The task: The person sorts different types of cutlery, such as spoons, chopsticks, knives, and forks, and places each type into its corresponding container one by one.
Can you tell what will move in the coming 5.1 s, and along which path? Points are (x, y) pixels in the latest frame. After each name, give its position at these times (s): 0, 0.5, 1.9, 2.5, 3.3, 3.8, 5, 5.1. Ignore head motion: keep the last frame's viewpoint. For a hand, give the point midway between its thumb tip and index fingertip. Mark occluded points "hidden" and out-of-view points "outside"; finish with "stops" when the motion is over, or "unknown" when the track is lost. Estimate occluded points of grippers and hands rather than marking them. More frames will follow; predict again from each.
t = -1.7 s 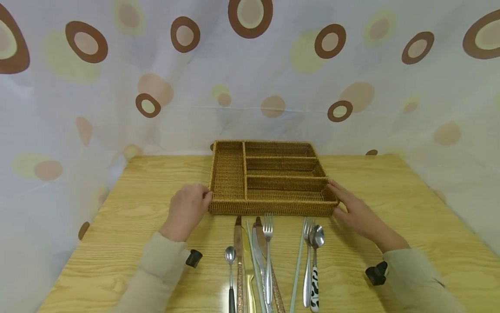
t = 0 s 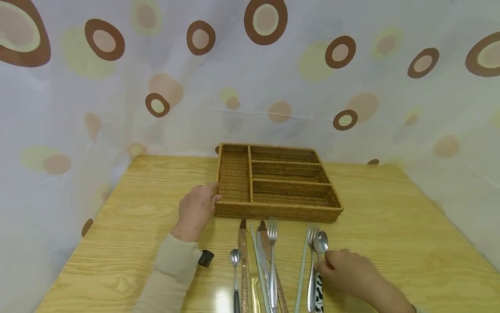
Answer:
spoon with black-and-white handle: (320, 270) (321, 270) (334, 259) (320, 234) (300, 195) (296, 197) (292, 203) (292, 203)
right hand: (326, 265) (323, 270) (335, 256) (319, 232) (308, 198) (302, 195) (297, 202) (298, 201)

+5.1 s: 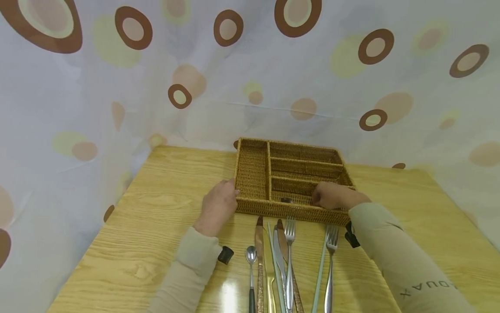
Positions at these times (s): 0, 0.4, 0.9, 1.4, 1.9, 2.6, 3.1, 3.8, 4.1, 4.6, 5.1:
spoon with black-and-white handle: (311, 204) (311, 205) (288, 201) stops
silver fork: (330, 266) (330, 266) (330, 266) (330, 266) (331, 268) (340, 266) (349, 241) (332, 204) (325, 188) (321, 177) (316, 170)
right hand: (317, 202) (315, 202) (329, 197) (339, 258) (338, 265) (345, 257) (348, 237) (332, 204) (325, 190) (318, 176) (313, 171)

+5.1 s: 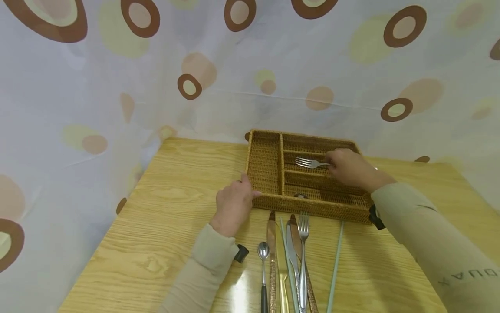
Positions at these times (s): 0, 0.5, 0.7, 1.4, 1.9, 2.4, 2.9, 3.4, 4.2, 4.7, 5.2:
pale green chopstick: (335, 272) (335, 272) (335, 272) (335, 272) (335, 272) (335, 272) (335, 272) (334, 274) (341, 276) (334, 268) (339, 247)
right hand: (329, 166) (330, 165) (331, 170) (322, 171) (323, 176) (339, 199) (339, 273) (338, 282) (343, 281) (340, 287) (342, 266)

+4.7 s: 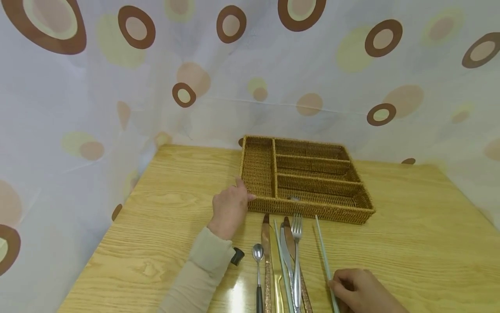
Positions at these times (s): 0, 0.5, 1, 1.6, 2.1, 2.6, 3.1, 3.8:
pale green chopstick: (327, 266) (331, 245) (307, 199) (280, 167) (268, 169) (265, 162) (266, 166) (265, 172)
right hand: (333, 284) (334, 263) (317, 217) (288, 181) (269, 173) (264, 170) (266, 180) (265, 188)

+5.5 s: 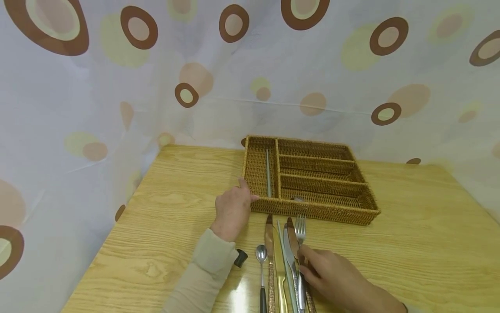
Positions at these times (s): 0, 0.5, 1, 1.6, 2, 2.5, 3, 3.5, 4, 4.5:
silver fork: (301, 262) (300, 262) (304, 263) (307, 263) (309, 260) (312, 256) (321, 237) (331, 219) (328, 179) (323, 170)
right hand: (303, 262) (298, 260) (299, 262) (305, 262) (307, 260) (312, 255) unknown

